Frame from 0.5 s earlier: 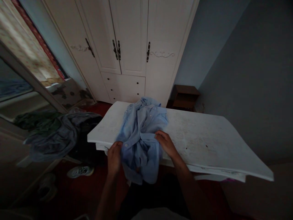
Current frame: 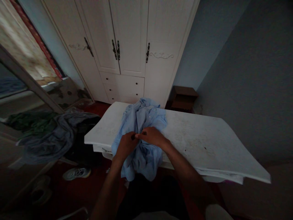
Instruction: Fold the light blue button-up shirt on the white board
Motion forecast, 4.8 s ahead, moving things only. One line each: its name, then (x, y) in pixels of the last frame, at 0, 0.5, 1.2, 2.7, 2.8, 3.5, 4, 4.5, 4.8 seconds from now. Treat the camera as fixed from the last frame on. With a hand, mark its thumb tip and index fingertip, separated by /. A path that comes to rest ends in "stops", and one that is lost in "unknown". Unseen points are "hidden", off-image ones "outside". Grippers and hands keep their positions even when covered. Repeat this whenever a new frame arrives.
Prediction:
left hand: (139, 136)/(138, 140) (142, 136)/(143, 139) (145, 132)/(146, 132) (150, 137)/(149, 137) (149, 136)/(150, 137) (146, 133)/(146, 139) (149, 134)/(148, 139) stops
right hand: (135, 136)/(143, 139) (141, 134)/(142, 136) (146, 133)/(149, 135) (151, 134)/(156, 137) (151, 133)/(157, 137) (149, 135)/(151, 138) (149, 133)/(149, 133) stops

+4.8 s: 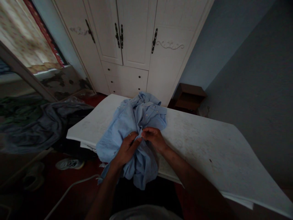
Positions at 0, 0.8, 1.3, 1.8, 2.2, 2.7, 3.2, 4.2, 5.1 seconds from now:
left hand: (140, 138)/(139, 144) (141, 137)/(140, 143) (141, 137)/(142, 142) (142, 139)/(143, 143) (141, 138)/(141, 144) (142, 139)/(142, 144) (144, 141)/(144, 142) (143, 140)/(143, 146) (146, 144)/(144, 138)
right hand: (140, 134)/(141, 135) (141, 132)/(141, 134) (141, 135)/(141, 135) (145, 137)/(144, 139) (142, 137)/(142, 139) (144, 138)/(144, 139) (146, 140)/(152, 142) (143, 138)/(145, 141) (145, 139)/(149, 140)

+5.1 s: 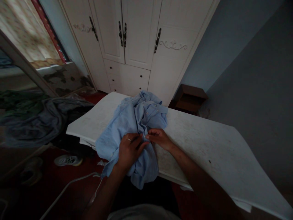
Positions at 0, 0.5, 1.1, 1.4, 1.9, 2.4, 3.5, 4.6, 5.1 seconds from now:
light blue button-up shirt: (134, 131) (134, 132) (134, 132) (134, 131) (136, 135) (136, 137) stops
left hand: (146, 143)/(144, 137) (144, 140)/(144, 142) (143, 140)/(144, 142) (143, 139)/(144, 141) (123, 133)/(122, 141) (144, 128)/(141, 130) (144, 130)/(145, 130) (145, 129)/(142, 133) (142, 126)/(143, 127)
right hand: (145, 137)/(149, 139) (145, 139)/(147, 141) (144, 137)/(144, 139) (143, 136)/(143, 138) (156, 142)/(157, 143) (150, 131)/(152, 134) (146, 129)/(147, 133) (147, 128)/(150, 132) (145, 127)/(152, 130)

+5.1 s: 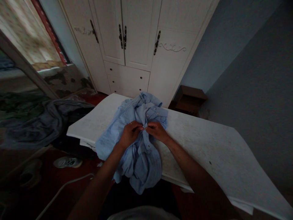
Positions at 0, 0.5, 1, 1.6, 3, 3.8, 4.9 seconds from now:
left hand: (142, 127)/(143, 128) (141, 128)/(144, 132) (130, 122)/(133, 127) (145, 122)/(145, 119) (148, 122)/(148, 123) (148, 121)/(149, 122) (147, 123)/(147, 125)
right hand: (146, 129)/(152, 132) (144, 129)/(150, 133) (152, 126)/(155, 130) (157, 141)/(164, 144) (151, 121)/(151, 125) (151, 122)/(151, 126) (148, 123)/(147, 123)

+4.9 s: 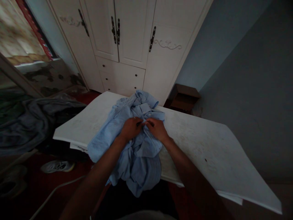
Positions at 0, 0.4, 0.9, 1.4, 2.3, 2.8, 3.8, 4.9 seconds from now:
left hand: (144, 123)/(144, 124) (146, 123)/(145, 125) (147, 123)/(144, 124) (145, 123)/(143, 123) (147, 121)/(143, 123) (148, 123)/(145, 124) (142, 125)/(139, 125) (146, 121)/(151, 118)
right hand: (145, 122)/(144, 123) (146, 121)/(146, 125) (147, 119)/(147, 123) (147, 118)/(146, 122) (146, 117)/(146, 121) (147, 118)/(147, 122) (153, 131)/(158, 135) (149, 120)/(148, 122)

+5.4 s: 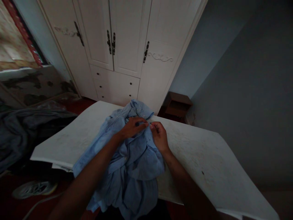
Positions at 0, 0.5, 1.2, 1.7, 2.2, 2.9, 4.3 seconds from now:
left hand: (147, 125)/(148, 125) (148, 129)/(148, 125) (151, 128)/(149, 126) (147, 129)/(149, 127) (149, 130)/(149, 128) (150, 130)/(148, 127) (148, 133)/(147, 132)
right hand: (151, 125)/(150, 126) (148, 127)/(148, 127) (152, 127)/(150, 128) (151, 127)/(150, 128) (151, 129)/(149, 128) (150, 128)/(149, 127) (149, 131)/(146, 130)

